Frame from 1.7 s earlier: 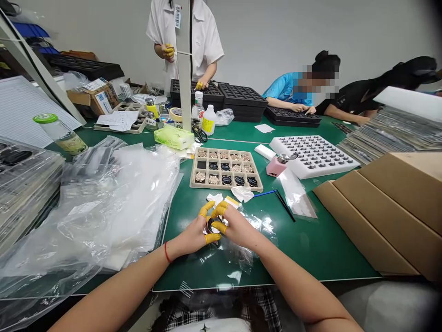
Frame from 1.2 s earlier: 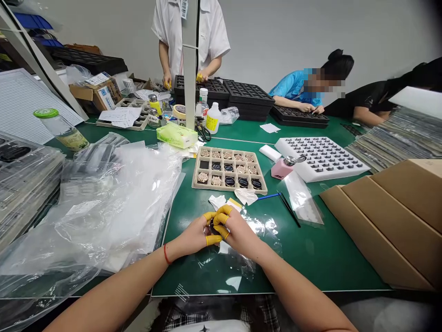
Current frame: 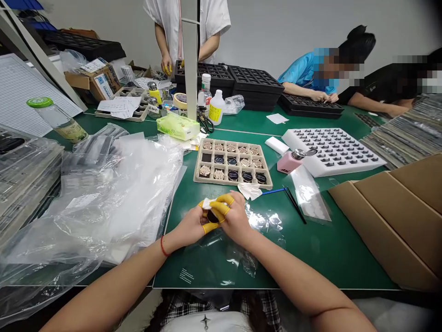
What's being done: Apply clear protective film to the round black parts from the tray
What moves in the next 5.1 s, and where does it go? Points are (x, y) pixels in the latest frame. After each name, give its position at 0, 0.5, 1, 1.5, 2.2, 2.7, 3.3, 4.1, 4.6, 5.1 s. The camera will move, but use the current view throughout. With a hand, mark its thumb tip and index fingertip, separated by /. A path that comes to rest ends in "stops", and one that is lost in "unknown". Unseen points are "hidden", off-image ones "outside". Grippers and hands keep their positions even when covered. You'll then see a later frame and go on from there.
round black part: (212, 216) (213, 211) (213, 208) (210, 206) (218, 214) (217, 216) (217, 215) (214, 212) (217, 215) (212, 208)
small white wiping cloth: (208, 203) (215, 199) (219, 191) stops
clear protective film sheet: (209, 251) (209, 251) (212, 249) (217, 243) (210, 252) stops
white and yellow paper strip: hidden hidden hidden hidden hidden hidden hidden (232, 196) (221, 203) (212, 220)
left hand: (220, 223)/(219, 209) (219, 220)/(215, 202) (219, 218)/(216, 201) (217, 214)/(212, 196) (224, 225)/(223, 204) (224, 225)/(223, 206) (225, 227)/(223, 207) (223, 223)/(219, 204) (223, 226)/(221, 205) (220, 223)/(216, 202)
right hand: (216, 211)/(207, 210) (218, 207)/(213, 206) (224, 195)/(224, 187) (223, 207)/(220, 210) (225, 209)/(227, 213) (223, 209)/(225, 213) (224, 210)/(223, 212) (237, 200)/(236, 199) (228, 207)/(223, 205) (229, 222)/(211, 221)

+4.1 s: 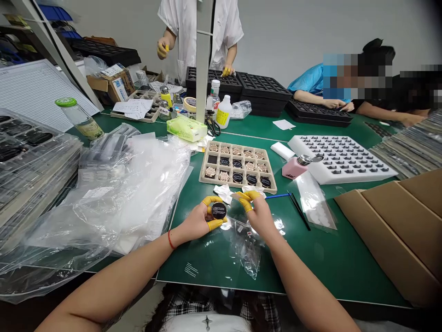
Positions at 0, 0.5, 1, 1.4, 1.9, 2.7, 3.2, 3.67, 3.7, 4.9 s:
round black part: (218, 211) (220, 214) (216, 207) (216, 207) (217, 206) (218, 208) (219, 151) (212, 159) stops
round black part: (211, 172) (211, 172) (211, 172) (211, 172) (211, 172) (211, 172) (211, 172) (209, 172) (209, 171) (225, 227)
clear protective film sheet: (213, 251) (213, 251) (213, 251) (213, 251) (213, 251) (213, 251) (213, 251) (213, 251) (213, 251) (225, 271)
white and yellow paper strip: (236, 196) (225, 203) (215, 219) (232, 203) (217, 215) (235, 204) stops
left hand: (227, 221)/(223, 203) (227, 225)/(226, 205) (223, 221)/(220, 202) (224, 218)/(220, 200) (223, 219)/(222, 202) (224, 221)/(221, 201) (218, 213)/(219, 200) (218, 211)/(220, 206) (218, 210)/(219, 204) (233, 240)/(234, 217)
right hand: (241, 201)/(240, 200) (232, 207)/(227, 205) (233, 221)/(215, 220) (237, 205)/(232, 204) (227, 218)/(218, 215) (237, 199)/(235, 198) (218, 149)/(218, 148) (209, 172)/(213, 170) (209, 173)/(213, 170) (253, 224)/(248, 220)

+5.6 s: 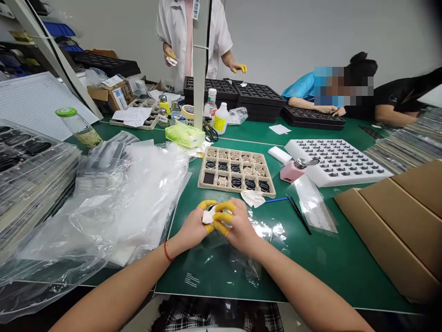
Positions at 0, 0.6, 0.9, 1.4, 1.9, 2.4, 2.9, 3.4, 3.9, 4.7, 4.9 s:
round black part: (212, 211) (217, 214) (211, 218) (200, 197) (200, 196) (199, 196) (204, 208) (212, 212) (220, 217) stops
small white wiping cloth: (208, 217) (218, 199) (211, 208) (222, 202) stops
clear protective film sheet: (214, 257) (214, 257) (214, 257) (214, 257) (218, 246) (219, 233) (217, 250) (221, 249) (217, 258) stops
left hand: (220, 223)/(218, 206) (223, 224)/(220, 205) (220, 225)/(222, 211) (207, 203)/(205, 190) (210, 203)/(202, 189) (209, 204)/(198, 189) (213, 216)/(202, 199) (218, 219)/(213, 202) (226, 229)/(225, 209) stops
right hand: (217, 215)/(215, 216) (221, 209)/(217, 208) (216, 215)/(210, 214) (230, 216)/(221, 210) (232, 278)/(219, 271) (236, 206)/(234, 196) (212, 232)/(202, 235) (226, 206)/(226, 209) (228, 212)/(229, 217) stops

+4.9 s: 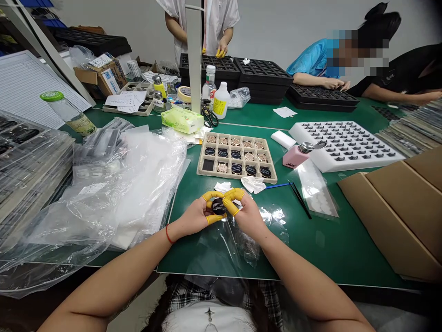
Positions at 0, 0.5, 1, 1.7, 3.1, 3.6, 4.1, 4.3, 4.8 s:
round black part: (218, 206) (217, 203) (215, 201) (218, 207) (210, 160) (207, 166) stops
round black part: (222, 168) (222, 168) (222, 168) (222, 168) hidden hidden (219, 169) (199, 198) (217, 204)
clear protective film sheet: (218, 243) (217, 245) (219, 243) (218, 248) (163, 213) outside hidden hidden hidden
white and yellow paper strip: hidden (237, 195) (228, 197) (229, 212) hidden (242, 192) stops
left hand: (226, 217)/(226, 198) (225, 214)/(222, 195) (223, 212)/(220, 193) (226, 219)/(224, 199) (140, 203)/(136, 174) outside unknown
right hand: (225, 200)/(225, 204) (235, 194)/(237, 191) (234, 196)/(230, 192) (228, 202)/(218, 199) (211, 158)/(211, 155) unknown

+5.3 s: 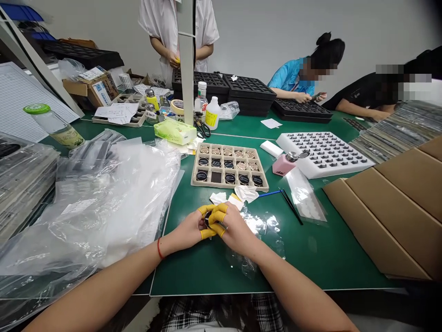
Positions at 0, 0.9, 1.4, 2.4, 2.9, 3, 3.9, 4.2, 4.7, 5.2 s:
round black part: (208, 219) (196, 214) (198, 205) (203, 214) (193, 209) (194, 207) stops
small white wiping cloth: (218, 197) (194, 216) (195, 213) (221, 200) stops
large clear plastic bag of film sheets: (105, 210) (105, 210) (105, 210) (105, 210) (105, 210) (104, 212) (123, 204) (117, 205) (118, 205) (125, 198)
left hand: (217, 231)/(220, 205) (205, 219)/(208, 203) (205, 217)/(207, 199) (211, 225)/(209, 206) (197, 209)/(194, 201) (204, 217)/(201, 203) (201, 217)/(201, 199) stops
right hand: (215, 220)/(211, 221) (201, 214)/(195, 216) (202, 213)/(193, 215) (213, 183)/(211, 179) (84, 270)/(86, 266) (56, 294)/(61, 290) (53, 299)/(58, 294) (45, 265)/(48, 263) (32, 291)/(42, 275) (50, 267)/(58, 253)

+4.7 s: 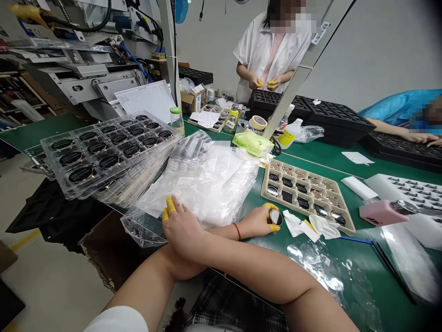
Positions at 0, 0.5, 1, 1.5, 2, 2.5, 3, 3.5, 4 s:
round black part: (276, 217) (272, 214) (273, 214) (273, 214) (271, 205) (269, 196) (274, 193) (277, 200) (272, 196)
clear protective film sheet: hidden hidden hidden (201, 204) (227, 189) (313, 206) (306, 229) (300, 230) (305, 232)
large clear plastic bag of film sheets: (198, 189) (200, 185) (197, 189) (190, 196) stops
left hand: (279, 231)/(278, 212) (277, 227)/(276, 210) (279, 228)/(276, 210) (279, 218)/(276, 209) unknown
right hand: (165, 227)/(166, 219) (168, 216)/(170, 208) (184, 216)/(182, 218) (214, 188)/(216, 184) (250, 172)/(249, 166) (363, 222)/(350, 215) (341, 239)/(328, 234) (330, 242)/(318, 239) (346, 241)/(338, 235)

